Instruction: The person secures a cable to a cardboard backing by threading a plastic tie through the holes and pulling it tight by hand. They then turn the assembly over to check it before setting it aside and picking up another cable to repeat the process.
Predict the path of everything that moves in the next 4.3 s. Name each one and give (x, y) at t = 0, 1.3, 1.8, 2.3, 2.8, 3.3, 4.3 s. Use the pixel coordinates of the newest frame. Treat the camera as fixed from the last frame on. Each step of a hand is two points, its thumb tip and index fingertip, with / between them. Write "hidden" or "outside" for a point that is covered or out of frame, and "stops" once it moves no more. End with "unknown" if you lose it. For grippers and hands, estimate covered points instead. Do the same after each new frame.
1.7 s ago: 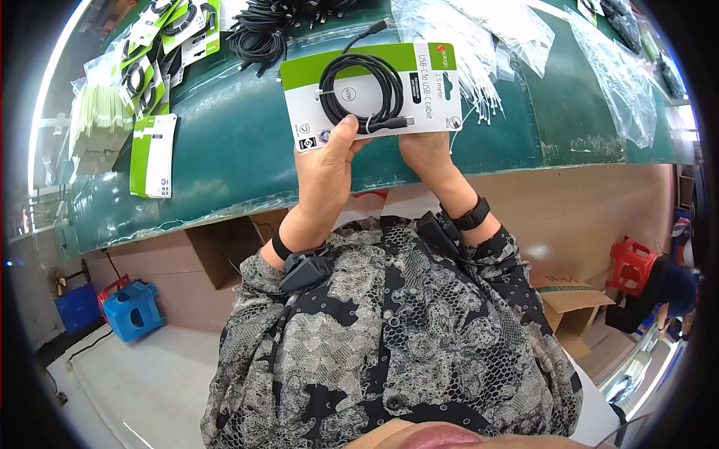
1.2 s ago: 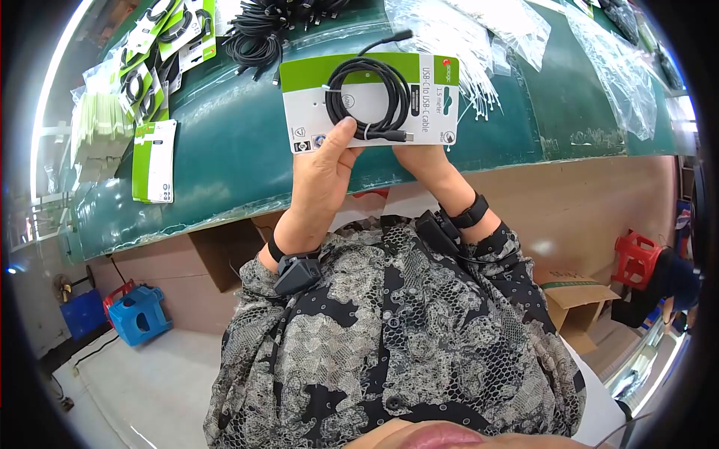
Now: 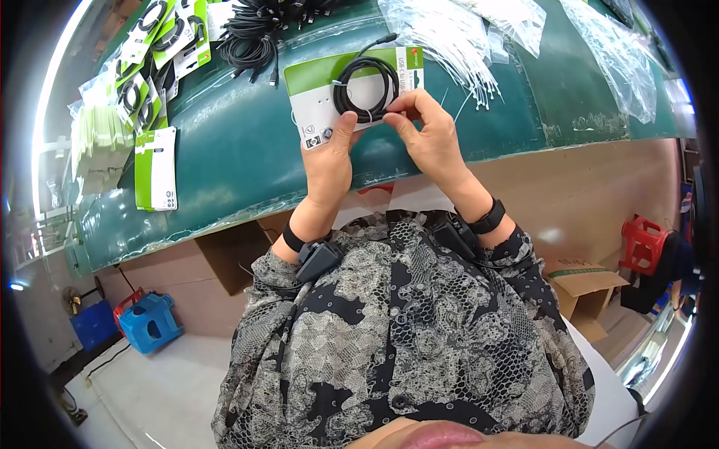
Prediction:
green and white backing card: (355, 95) (374, 107) (352, 86) (366, 117) (362, 103) (381, 112) (384, 123)
coiled black USB-C cable: (366, 89) (362, 104) (335, 92) (363, 124) (372, 104) (394, 120) (398, 123)
left hand: (351, 112)/(338, 93) (343, 133)/(346, 105) (327, 120)/(334, 99) (293, 112)/(340, 106) (337, 102)/(369, 100) (357, 136)/(364, 128) (371, 142)/(366, 128)
right hand: (389, 123)/(395, 111) (387, 131)/(374, 118) (371, 110)/(367, 88) (411, 77)/(393, 87) (372, 130)/(378, 105) (383, 149)/(384, 121) (403, 166)/(392, 148)

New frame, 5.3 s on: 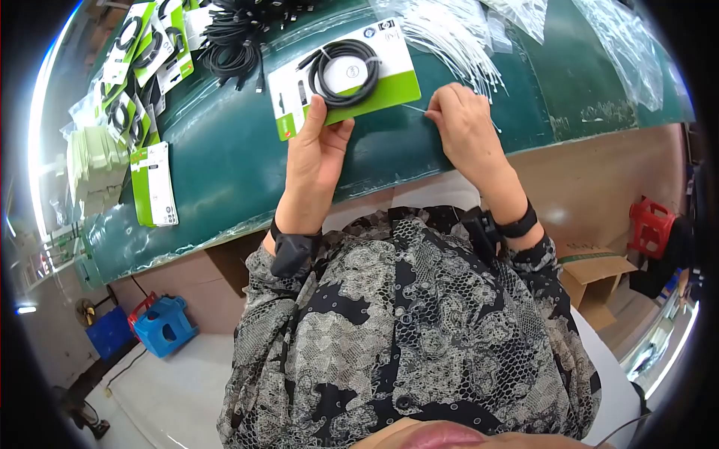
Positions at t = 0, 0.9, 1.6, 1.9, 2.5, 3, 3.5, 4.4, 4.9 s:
green and white backing card: (344, 79) (329, 53) (360, 65) (339, 67) (331, 85) (319, 74) (392, 170) (405, 180) (333, 91)
coiled black USB-C cable: (344, 73) (303, 83) (350, 65) (339, 62) (362, 79) (345, 69) hidden hidden (371, 84)
white zip tie: (418, 109) (353, 103) (332, 107) (325, 108) (378, 144) (352, 137) hidden hidden (380, 145)
left hand: (312, 99)/(316, 87) (313, 87)/(333, 81) (323, 94)/(346, 83) (310, 93)/(320, 79) (328, 115)/(312, 96) (337, 117)/(309, 91) (366, 172)/(361, 150) (366, 187)/(385, 180) (346, 134)/(322, 108)
right hand: (434, 111)/(439, 111) (380, 105)/(382, 102) (383, 108)/(383, 84) (417, 88)/(421, 68) (377, 135)/(378, 135) (368, 124)/(366, 124) (384, 166)/(371, 142) (375, 190)/(356, 157) (410, 147)/(406, 126)

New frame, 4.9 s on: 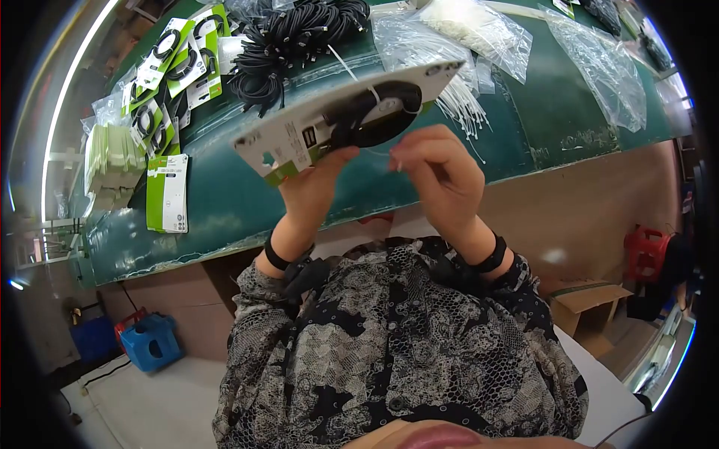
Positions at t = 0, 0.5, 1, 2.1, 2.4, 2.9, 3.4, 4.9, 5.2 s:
green and white backing card: (348, 118) (339, 111) (340, 111) (352, 123) (399, 184) (390, 165) (371, 128) (384, 135) (368, 137)
coiled black USB-C cable: (376, 114) (368, 106) (371, 108) (375, 118) (377, 120) (379, 126) (382, 131) (389, 131) (382, 136)
white zip tie: (381, 154) (370, 133) (368, 133) (371, 147) (372, 154) (374, 165) (375, 173) (389, 157) (381, 161)
left hand: (355, 151)/(339, 130) (352, 144)/(330, 121) (354, 145)/(331, 123) (359, 152)/(342, 135) (378, 183)/(368, 160) (378, 175)/(367, 149) (344, 161)/(350, 144) (377, 159)/(374, 139) (373, 161)/(365, 143)
right hand: (403, 160)/(400, 142) (398, 142)/(394, 134) (392, 145)/(387, 139) (392, 150)/(390, 144) (400, 161)/(396, 140) (399, 153)/(390, 136) (433, 130)/(439, 118) (405, 154)/(396, 142) (433, 127)/(433, 105)

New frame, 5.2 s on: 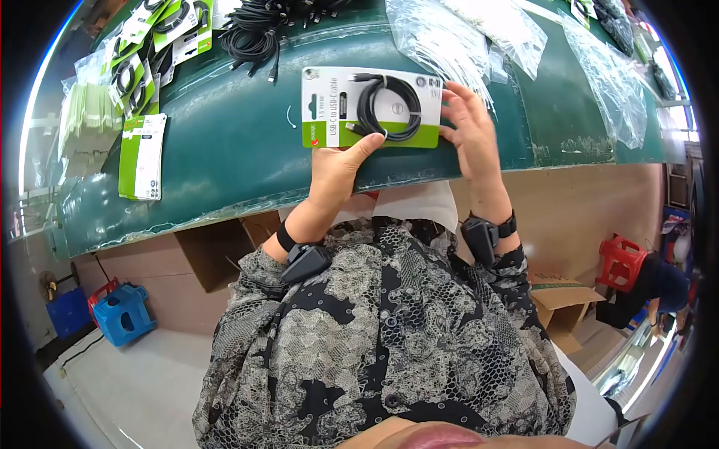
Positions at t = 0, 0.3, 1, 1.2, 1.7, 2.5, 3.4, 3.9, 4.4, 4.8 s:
green and white backing card: (372, 108) (361, 116) (363, 114) (377, 111) (392, 126) (399, 128) (370, 98) (372, 84) (381, 89) (405, 92)
coiled black USB-C cable: (389, 108) (377, 115) (372, 113) (386, 111) (396, 124) (408, 137) (398, 113) (387, 102) (388, 97) (400, 84)
white zip tie: (384, 135) (373, 144) (358, 132) (369, 129) (372, 143) (385, 155) (376, 126) (357, 107) (359, 98) (378, 86)
white zip tie: (480, 137) (480, 137) (480, 137) (480, 137) (480, 137) (480, 137) (480, 137) (480, 137) (477, 120) (450, 129)
left hand: (376, 134)/(368, 113) (396, 149)/(385, 124) (356, 120)/(367, 105) (357, 122)/(384, 114) (364, 137)/(385, 122) (364, 145)/(379, 129) (363, 112)/(372, 103) (387, 127)/(383, 106) (387, 120)/(385, 105) (377, 97)/(399, 92)
right hand: (445, 107)/(445, 85) (398, 116)/(423, 77) (434, 111)/(437, 81) (395, 152)/(386, 134) (401, 154)/(401, 121) (398, 164)/(401, 122) (399, 142)/(414, 81) (402, 130)/(428, 87) (480, 125)/(485, 123) (467, 145)/(465, 138)

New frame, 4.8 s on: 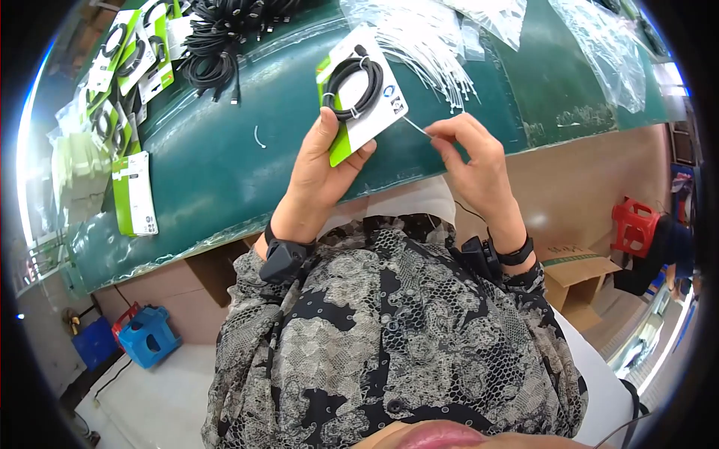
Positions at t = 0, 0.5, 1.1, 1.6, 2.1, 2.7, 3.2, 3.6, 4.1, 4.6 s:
green and white backing card: (359, 95) (345, 69) (349, 80) (348, 76) (321, 67) (404, 183) (407, 196) (410, 206) (403, 206) (403, 205)
coiled black USB-C cable: (353, 88) (353, 73) (354, 54) (357, 84) (347, 85) hidden hidden hidden hidden hidden
white zip tie: (329, 95) (375, 96) (362, 96) (325, 95) (315, 105) (332, 135) (328, 153) (325, 166) (313, 161) (314, 164)
white zip tie: (418, 127) (372, 110) (360, 110) (366, 138) (376, 158) hidden hidden hidden hidden hidden
left hand: (328, 110)/(355, 96) (330, 103)/(344, 95) (326, 109)/(350, 97) (355, 111)/(358, 89) (356, 119)/(342, 92) (375, 151)/(360, 125) (380, 159)/(361, 131) (383, 169)/(361, 140) (381, 167)/(353, 141) (375, 163)/(348, 142)
right hand: (441, 141)/(436, 135) (416, 113)/(412, 106) (395, 114)/(392, 106) (407, 129)/(407, 102) (391, 136)/(386, 134) (397, 163)/(394, 126) (402, 143)/(386, 125) (401, 148)/(375, 154) (393, 152)/(369, 146) (393, 202)/(384, 169)

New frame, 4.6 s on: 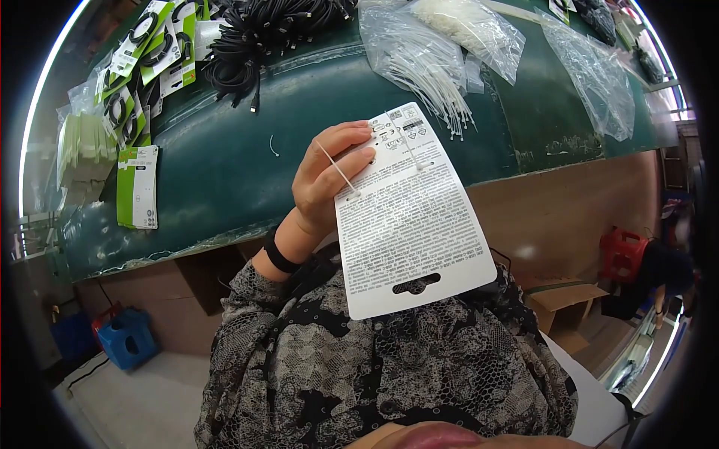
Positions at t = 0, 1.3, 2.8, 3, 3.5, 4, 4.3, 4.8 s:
green and white backing card: (409, 213) (418, 221) (334, 84) (332, 85) (340, 83) (340, 86) (349, 98) (345, 97)
coiled black USB-C cable: hidden hidden (357, 102) (354, 103) (360, 106) (359, 112) (359, 114) (361, 126)
white zip tie: (337, 167) (339, 161) (326, 114) (324, 115) (333, 121) (333, 129) (323, 117) (318, 132)
white zip tie: hidden hidden (379, 131) (374, 129) (371, 129) (363, 134) (379, 153) (383, 159)
left hand: (388, 173)/(371, 150) (386, 179)/(375, 158) (365, 134)/(348, 118) (363, 134)/(346, 117) (366, 138)/(346, 118) (362, 145)/(344, 122) (355, 142)/(350, 114) (360, 158)/(349, 117)
right hand: (398, 212)/(391, 183) (405, 218)/(396, 187) (401, 141)/(397, 138) (394, 141)/(389, 135) (391, 139)/(389, 134) (381, 136)/(376, 125) (391, 130)/(389, 110) (391, 131)/(399, 99)

